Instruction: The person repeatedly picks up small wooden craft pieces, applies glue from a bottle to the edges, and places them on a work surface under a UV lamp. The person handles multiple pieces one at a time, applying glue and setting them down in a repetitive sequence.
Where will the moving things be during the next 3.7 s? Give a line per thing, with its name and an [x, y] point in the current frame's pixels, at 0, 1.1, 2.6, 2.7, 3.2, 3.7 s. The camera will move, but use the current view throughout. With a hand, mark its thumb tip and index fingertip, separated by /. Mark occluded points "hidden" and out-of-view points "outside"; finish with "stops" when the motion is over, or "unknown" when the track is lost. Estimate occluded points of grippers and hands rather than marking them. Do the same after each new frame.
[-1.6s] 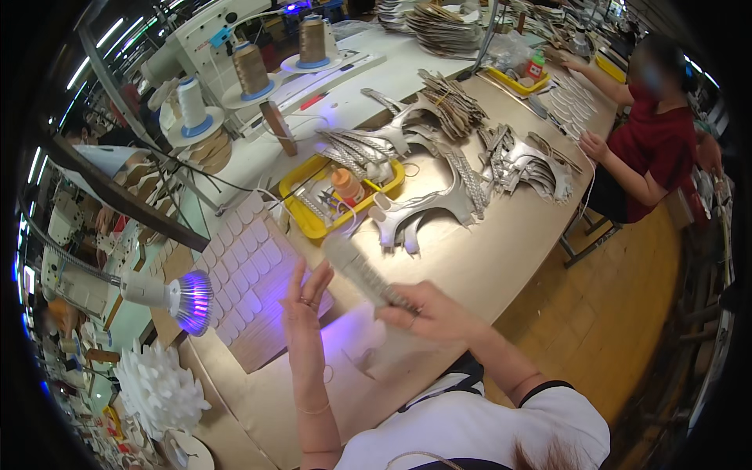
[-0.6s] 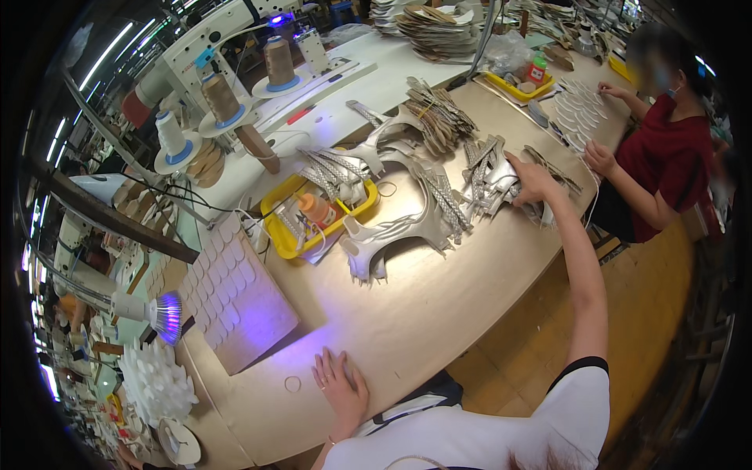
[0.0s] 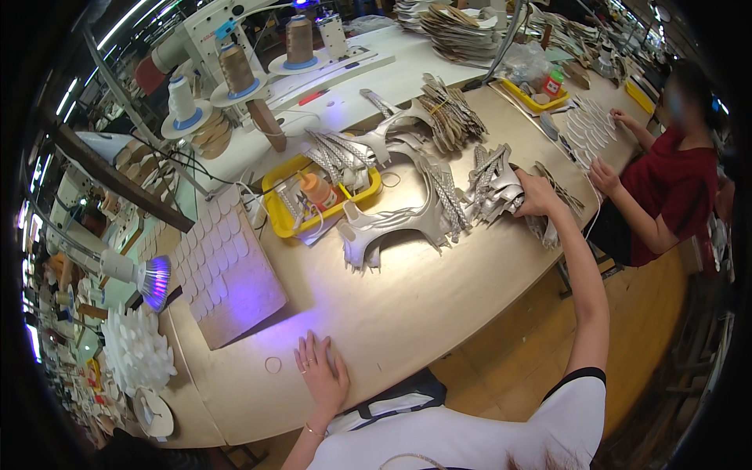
stack of silver sandal uppers: [508, 190] [522, 187] [525, 228] [460, 280] [350, 321] [353, 316]
left hand: [337, 360]/[327, 341] [349, 358]/[336, 340] [354, 357]/[341, 338] [354, 358]/[342, 340] [306, 376]/[299, 362] [298, 354]/[295, 338]
right hand: [517, 214]/[518, 179] [420, 218]/[407, 192] [565, 246]/[571, 215] [513, 286]/[511, 260] [385, 339]/[365, 312] [432, 286]/[419, 266]

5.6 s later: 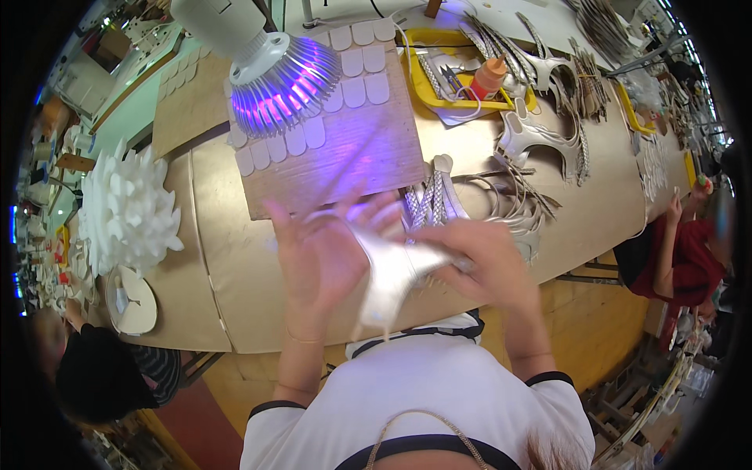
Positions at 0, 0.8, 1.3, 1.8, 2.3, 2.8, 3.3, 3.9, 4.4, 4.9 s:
stack of silver sandal uppers: [470, 209] [455, 226] [576, 235] [399, 215] [398, 228] [406, 234] [408, 236] [408, 246] stops
single silver sandal upper with tan lining: [394, 264] [453, 226] hidden hidden hidden hidden hidden hidden hidden hidden
left hand: [269, 201]/[362, 174] [408, 220]/[409, 201] [391, 242]/[400, 221] [308, 230]/[299, 209] [335, 154]/[323, 123] [350, 157]/[343, 123] [349, 154]/[340, 122] [327, 176]/[345, 202] [328, 206]/[339, 223] [329, 218]/[340, 224]
right hand: [429, 265]/[418, 231] [478, 252]/[463, 202] [590, 266]/[547, 211] [431, 218]/[362, 186] [431, 225]/[376, 176] [439, 235]/[382, 195] [440, 237]/[383, 194] [433, 241]/[384, 229] [435, 241]/[386, 227] [428, 243]/[383, 227]

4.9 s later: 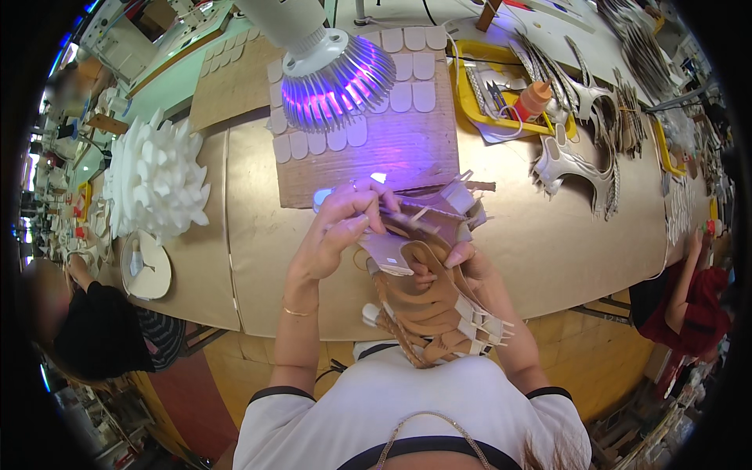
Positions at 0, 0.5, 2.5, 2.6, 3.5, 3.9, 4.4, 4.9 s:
stack of silver sandal uppers: [432, 268] [425, 267] [605, 256] [614, 259] [549, 251] [556, 249] stops
single silver sandal upper with tan lining: hidden hidden hidden hidden hidden [601, 271] [503, 245] [430, 244]
left hand: [361, 224]/[371, 230] [365, 266]/[367, 252] outside outside outside outside [412, 289]/[418, 230] [366, 243]/[369, 214]
right hand: [452, 261]/[411, 238] [456, 245]/[406, 236] [595, 278]/[587, 221] [591, 281]/[602, 228] [559, 282]/[565, 266] [618, 295]/[628, 278] [516, 239]/[524, 218] [474, 311]/[475, 219]

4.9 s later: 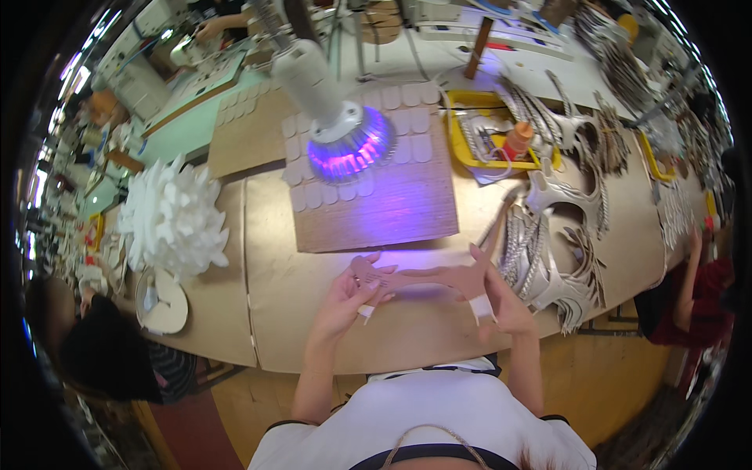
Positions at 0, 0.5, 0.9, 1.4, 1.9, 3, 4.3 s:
single silver sandal upper with tan lining: [435, 278] [451, 306] [399, 308] [423, 304] [421, 275] [368, 253] [374, 255]
left hand: [377, 281]/[378, 256] [414, 271]/[386, 237] [451, 260]/[465, 256] [469, 276]/[480, 273] [449, 279]/[466, 258] [404, 235]/[397, 225] [407, 239]/[407, 231]
right hand: [478, 332]/[473, 253] [462, 288]/[457, 290] [454, 321]/[456, 312] [478, 260]/[474, 250] [485, 293]/[488, 276] [417, 226]/[414, 214] [425, 231]/[424, 219]

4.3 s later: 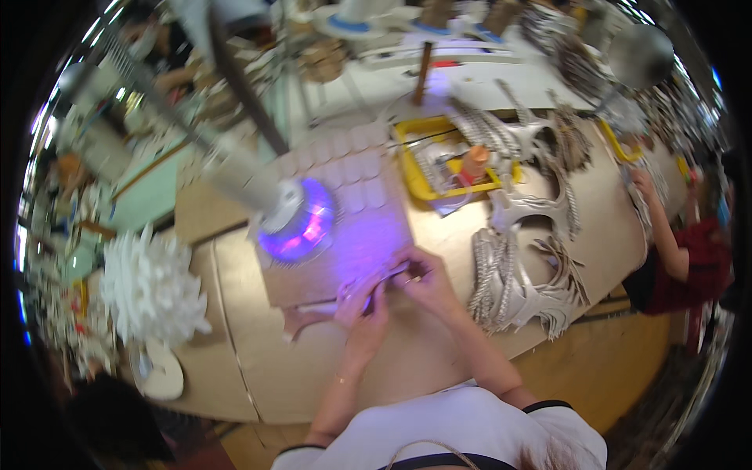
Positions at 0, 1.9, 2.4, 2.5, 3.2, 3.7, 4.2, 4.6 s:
single silver sandal upper with tan lining: [347, 305] [379, 353] [367, 348] [367, 347] [340, 339] [334, 330] [345, 335] [352, 340]
left hand: [376, 284]/[375, 277] [409, 301]/[410, 302] [406, 299]/[401, 296] [407, 303]/[403, 299] [382, 306]/[379, 305] [374, 299]/[369, 296] [387, 296]/[389, 286] [401, 306]/[411, 302]

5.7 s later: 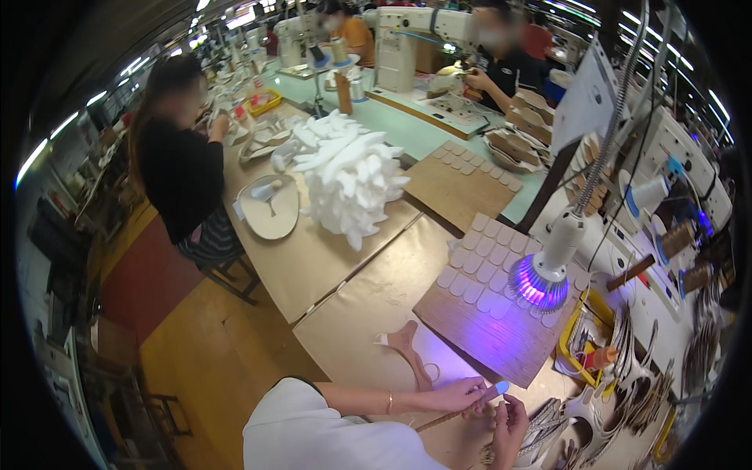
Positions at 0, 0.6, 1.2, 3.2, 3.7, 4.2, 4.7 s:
single silver sandal upper with tan lining: [425, 378] [422, 385] [426, 382] [432, 325] [431, 321] [431, 345] [432, 347]
glue bottle with green cap and red label: hidden hidden hidden [559, 416] [545, 395] [538, 389] [533, 384]
left hand: [482, 392]/[483, 396] [479, 389]/[477, 393] [467, 373]/[466, 379] [473, 345]/[477, 339] [472, 343]/[475, 336] [485, 360]/[482, 362] [485, 364]/[480, 366]
right hand: [501, 406]/[504, 397] [501, 417]/[507, 408] [492, 417]/[502, 406] [586, 432]/[578, 381] [576, 410]/[572, 364] [508, 383]/[560, 375] [504, 377]/[551, 376]

